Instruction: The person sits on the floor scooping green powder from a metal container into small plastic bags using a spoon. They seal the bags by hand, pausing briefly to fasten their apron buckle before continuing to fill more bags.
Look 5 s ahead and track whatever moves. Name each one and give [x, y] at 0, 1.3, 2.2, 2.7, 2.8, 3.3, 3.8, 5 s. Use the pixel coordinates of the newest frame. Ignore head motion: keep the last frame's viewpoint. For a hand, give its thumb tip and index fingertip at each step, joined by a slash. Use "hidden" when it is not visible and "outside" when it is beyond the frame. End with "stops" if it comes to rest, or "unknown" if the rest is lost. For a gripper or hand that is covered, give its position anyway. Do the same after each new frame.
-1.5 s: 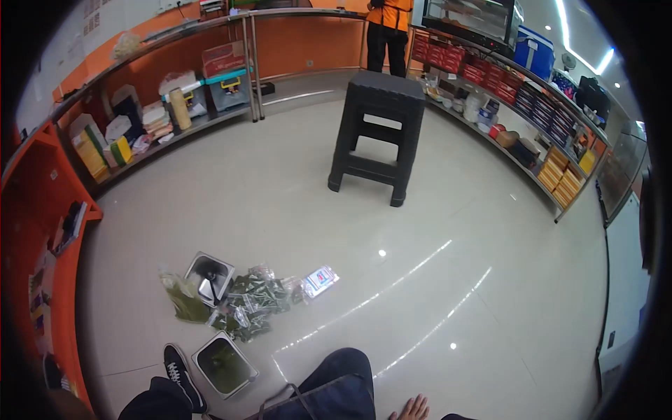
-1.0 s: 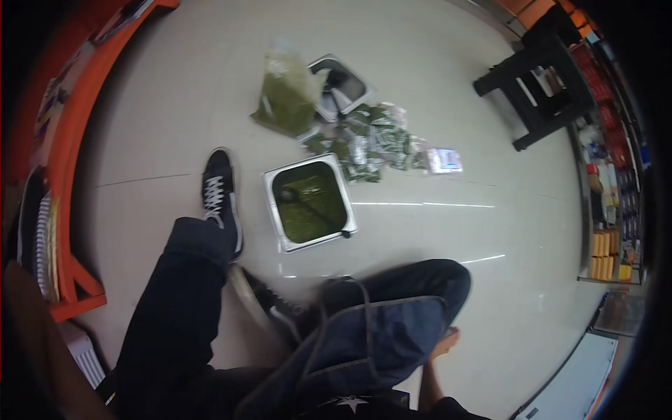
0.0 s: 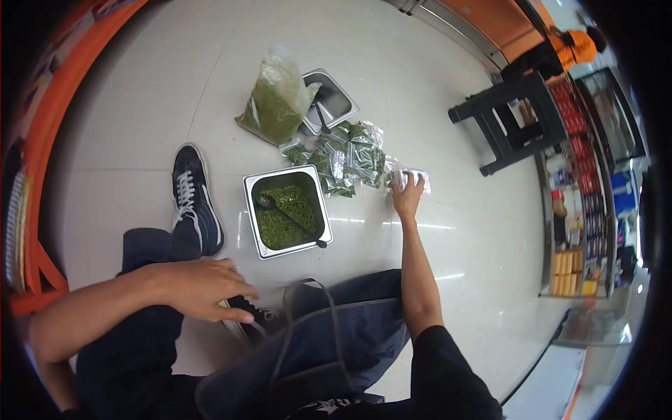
small clear zip bag: hidden hidden [419, 192] [288, 191] [284, 195] [260, 217] [264, 221] [293, 211]
pack of plastic bags with printed label: [414, 182] [427, 190] stops
left hand: [249, 320]/[253, 295] [223, 318]/[229, 290] [227, 311]/[229, 285] [267, 218]/[270, 211] [269, 215]/[274, 213] [263, 219]/[257, 226] [265, 230]/[257, 233] [282, 226]/[276, 233]
right hand: [395, 183]/[405, 174] [411, 200]/[413, 198] [409, 192]/[412, 194] [310, 168]/[308, 164] [304, 174]/[304, 171] [261, 235]/[266, 215] [266, 238]/[276, 223] [293, 221]/[301, 230]

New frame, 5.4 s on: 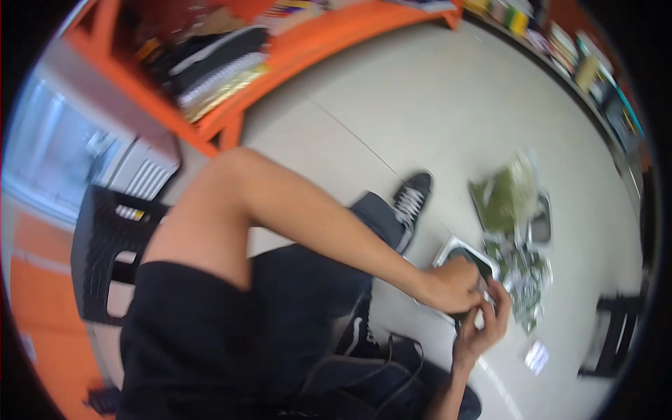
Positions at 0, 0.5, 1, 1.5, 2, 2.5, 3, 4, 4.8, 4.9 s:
black long-handled spoon: hidden hidden hidden hidden [457, 283] [469, 277] [452, 278] [458, 273] [464, 287] [464, 292]
small clear zip bag: [484, 291] [478, 297] [472, 304] [465, 310] [457, 248] [438, 254] [442, 251] [433, 249] [435, 246] [432, 243]
left hand: [474, 297]/[461, 296] [469, 312]/[493, 284] [468, 293]/[475, 289] [459, 296]/[470, 287] [461, 267]/[451, 254] [455, 269]/[445, 257] [454, 264]/[444, 252] [456, 259]/[444, 253] [459, 254]/[448, 250] [457, 251]/[445, 247]
right hand: [477, 301]/[478, 293] [468, 297]/[470, 289] [452, 302]/[462, 287] [456, 302]/[459, 288] [456, 300]/[462, 299] [486, 304]/[486, 301] [480, 304]/[479, 307] [471, 297]/[473, 298] [477, 316]/[474, 309] [476, 321]/[472, 317]

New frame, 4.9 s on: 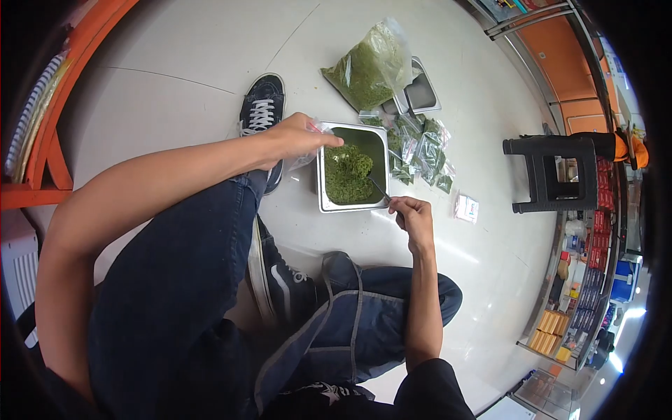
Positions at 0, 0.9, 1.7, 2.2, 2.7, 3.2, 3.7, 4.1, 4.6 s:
small clear zip bag: [307, 147] [306, 144] [328, 143] [347, 156] [350, 162] [346, 168] [344, 170] [345, 175] hidden
left hand: [341, 143]/[323, 144] [337, 143]/[315, 142] [338, 161]/[326, 137] [338, 172]/[340, 146] [338, 173]/[361, 138] [339, 184]/[351, 157] [336, 187]/[359, 157] [341, 191]/[359, 165] [346, 196]/[361, 167]
right hand: [396, 205]/[389, 202] [393, 203]/[389, 205] [399, 202]/[395, 203] [399, 205]/[396, 205] [394, 207]/[390, 204] [391, 207]/[389, 208] [396, 209]/[389, 210] [388, 208]/[386, 204] [384, 213]/[384, 206]

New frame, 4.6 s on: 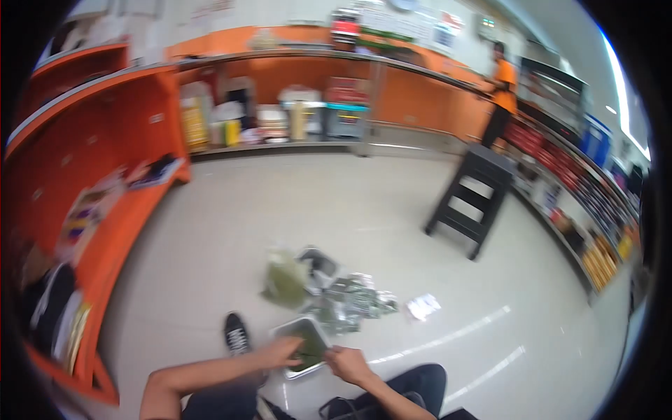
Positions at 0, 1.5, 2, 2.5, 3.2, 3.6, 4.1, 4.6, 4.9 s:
black long-handled spoon: hidden [320, 351] [318, 353] [314, 349] [321, 342] [321, 338] [333, 335] [322, 348] [321, 356]
small clear zip bag: hidden hidden hidden [296, 345] [291, 341] [289, 341] [302, 333] [293, 323] [294, 325]
left hand: [303, 363]/[303, 343] [302, 360]/[298, 343] [300, 359]/[296, 344] [301, 355]/[299, 341] [301, 350]/[294, 337] [298, 349]/[291, 334] [310, 342]/[303, 327] [305, 323]/[297, 315] [308, 331]/[296, 318]
right hand: [327, 361]/[326, 357] [335, 359]/[335, 358] [333, 358]/[332, 355] [335, 354]/[335, 353] [341, 348]/[341, 346] [342, 345]/[342, 344] [351, 342]/[352, 341] [338, 353]/[339, 351] [337, 349]/[334, 340]

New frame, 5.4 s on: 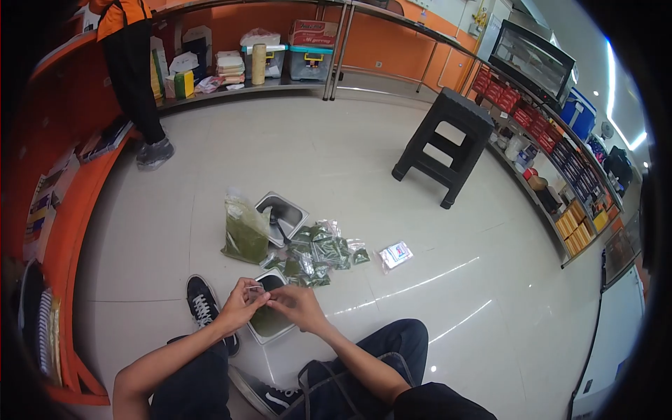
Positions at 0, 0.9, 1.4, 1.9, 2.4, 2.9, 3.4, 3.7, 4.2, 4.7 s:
small clear zip bag: [255, 294] [272, 301] [272, 303] [274, 306] stops
left hand: [267, 296]/[258, 286] [263, 301]/[261, 297] [262, 303]/[260, 300] [270, 307]/[264, 305] [270, 309]/[265, 306] [272, 311]/[268, 306] [274, 309]/[270, 306] [268, 305]/[264, 302] [271, 309]/[267, 306] [273, 312]/[268, 307]
right hand: [271, 302]/[272, 294] [284, 294]/[285, 292] [281, 302]/[285, 301] [282, 302]/[285, 304] [280, 306]/[282, 305] [279, 308]/[282, 308] [280, 307]/[282, 306] [280, 307]/[283, 306] [278, 310]/[280, 309] [275, 311]/[278, 310]

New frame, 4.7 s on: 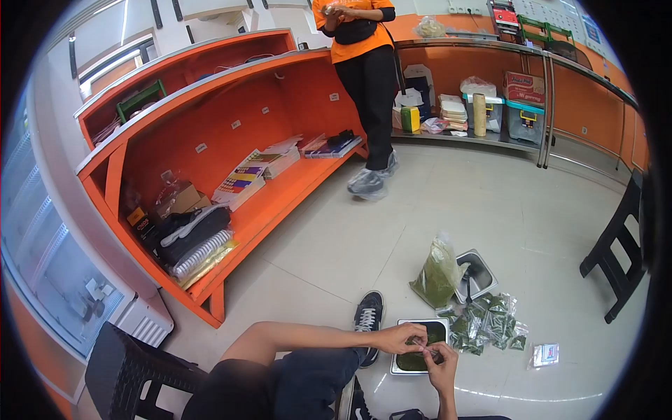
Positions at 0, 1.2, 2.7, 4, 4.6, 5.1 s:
small clear zip bag: [424, 350] [425, 345] [494, 334] hidden hidden hidden
left hand: [422, 351]/[421, 346] [422, 340]/[427, 327] [422, 336]/[421, 330] [356, 356]/[362, 346] [387, 403]/[399, 393] [387, 336]/[390, 324]
right hand: [424, 351]/[427, 352] [431, 350]/[433, 348] [515, 333]/[515, 329] outside outside outside

